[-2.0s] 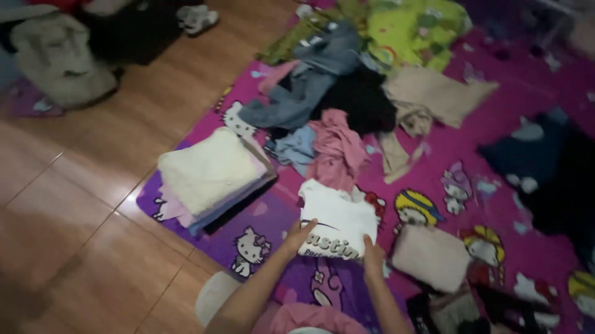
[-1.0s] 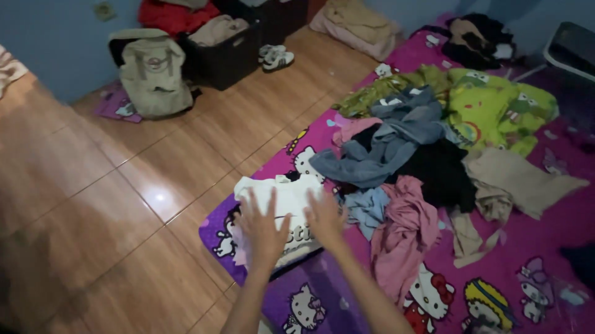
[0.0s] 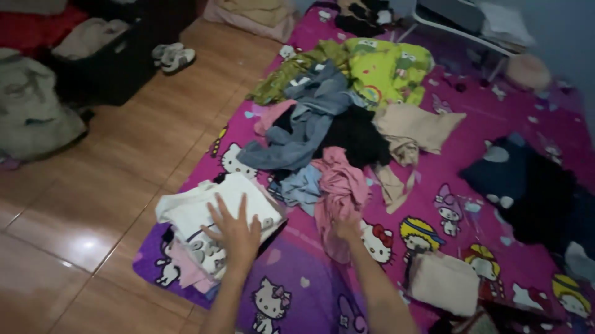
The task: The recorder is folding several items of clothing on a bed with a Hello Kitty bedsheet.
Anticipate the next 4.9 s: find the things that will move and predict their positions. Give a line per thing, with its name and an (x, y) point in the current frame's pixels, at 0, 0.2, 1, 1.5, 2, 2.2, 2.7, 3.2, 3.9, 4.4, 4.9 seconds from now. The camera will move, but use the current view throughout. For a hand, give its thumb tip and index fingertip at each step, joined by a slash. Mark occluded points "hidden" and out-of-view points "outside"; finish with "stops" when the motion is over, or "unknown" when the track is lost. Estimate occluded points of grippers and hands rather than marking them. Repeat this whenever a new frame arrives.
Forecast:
pink garment: (340, 197) (339, 197) (362, 221) (356, 255) (409, 246) (447, 230) (397, 239) (422, 233) (359, 216) (363, 228) (378, 234)
black garment: (355, 137) (355, 137) (355, 137) (325, 179) (305, 213) (343, 177) (342, 190) (386, 218) stops
left hand: (255, 219)/(241, 196) (289, 231)/(282, 208) (343, 200)/(341, 185) (405, 317)/(412, 308) (367, 204)/(368, 197) (412, 184)/(423, 170) (418, 189)/(419, 182) (377, 211)/(380, 197) (330, 223)/(325, 222) (323, 230)/(317, 204) (368, 280)/(364, 229)
right hand: (329, 224)/(329, 216) (339, 220)/(335, 215) (398, 278)/(398, 286) (380, 240)/(372, 241) (447, 232)/(436, 223) (489, 245)/(481, 232) (460, 226)/(486, 216) (496, 208)/(480, 196) (401, 258)/(401, 256) (366, 244)/(366, 219) (387, 220)/(386, 210)

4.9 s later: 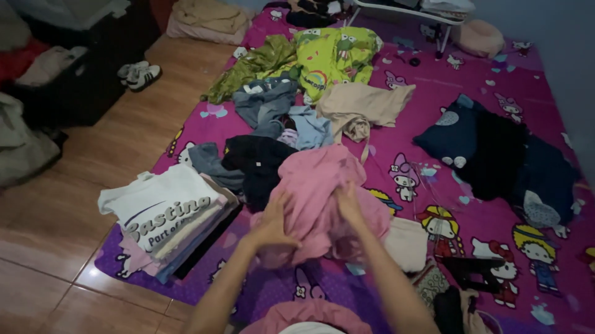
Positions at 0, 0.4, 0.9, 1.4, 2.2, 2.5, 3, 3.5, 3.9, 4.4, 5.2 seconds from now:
pink garment: (318, 202) (312, 216) (310, 221) (325, 217) (325, 188) (322, 202) (330, 202) (321, 208) (320, 209) (312, 213) (320, 160)
left hand: (302, 240)/(292, 195) (277, 171)/(284, 159) (286, 167)/(274, 159) (288, 256)/(271, 232) (244, 195)/(237, 176) (263, 209)/(264, 184) (244, 193)/(247, 173) (239, 185)/(248, 182) (252, 197)/(258, 196) (244, 203)/(231, 188) (238, 97)/(233, 83)
right hand: (335, 192)/(335, 183) (335, 188)/(333, 184) (325, 192)/(319, 190) (374, 182)/(374, 182) (399, 177)/(407, 168) (312, 217)/(321, 187) (398, 154)/(394, 148) (353, 237)/(338, 229) (320, 201)/(311, 190) (329, 191)/(329, 184) (394, 155)/(390, 142)

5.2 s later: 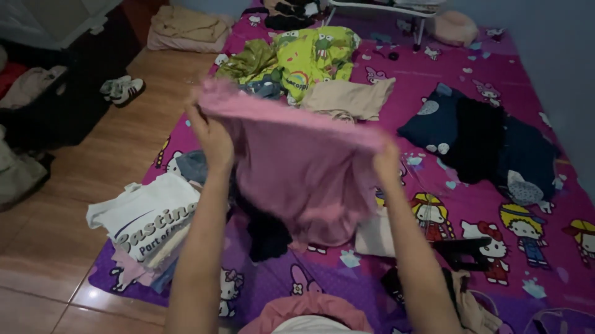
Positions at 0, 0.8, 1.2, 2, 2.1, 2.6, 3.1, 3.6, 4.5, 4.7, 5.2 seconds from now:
pink garment: (299, 162) (295, 195) (295, 186) (299, 192) (312, 194) (304, 195) (299, 192) (299, 191) (313, 180) (306, 177) (290, 154)
left hand: (208, 107)/(203, 94) (242, 206)/(244, 196) (299, 224)/(298, 210) (272, 205)/(273, 197) (249, 195)/(247, 182) (187, 191)/(172, 176) (298, 219)/(301, 185) (292, 196)/(294, 183) (295, 130)/(299, 121) (273, 113)/(276, 106) (149, 94)/(151, 87)
right hand: (372, 150)/(367, 138) (371, 226)/(364, 218) (329, 240)/(325, 215) (376, 200)/(376, 193) (399, 196)/(400, 188) (444, 187)/(449, 178) (322, 202)/(326, 182) (313, 203)/(312, 185) (302, 220)/(316, 200) (299, 233)/(306, 212) (406, 175)/(414, 167)

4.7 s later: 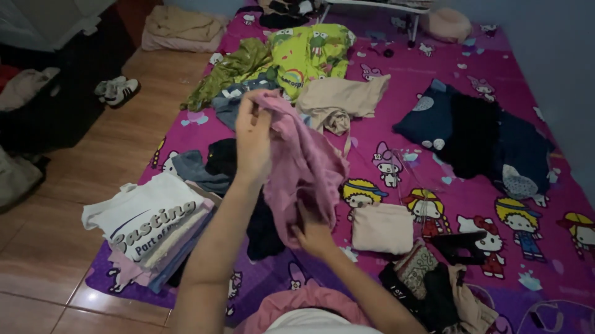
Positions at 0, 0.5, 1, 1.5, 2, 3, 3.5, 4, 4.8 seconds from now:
pink garment: (302, 169) (285, 145) (311, 159) (309, 160) (298, 105) (303, 200) (316, 128) (322, 194) (312, 170)
left hand: (267, 103)/(270, 96) (145, 85)/(147, 78) (192, 122)/(179, 105) (233, 105)/(228, 98) (131, 81)/(124, 76) (269, 232)/(279, 231) (276, 138)/(270, 121) (280, 165)/(296, 170) (218, 118)/(213, 94)
right hand: (296, 225)/(302, 204) (401, 168)/(409, 159) (466, 126)/(470, 122) (394, 112)/(381, 112) (472, 89)/(465, 80) (354, 218)/(354, 219) (373, 148)/(370, 135) (384, 151)/(349, 145) (408, 105)/(412, 88)

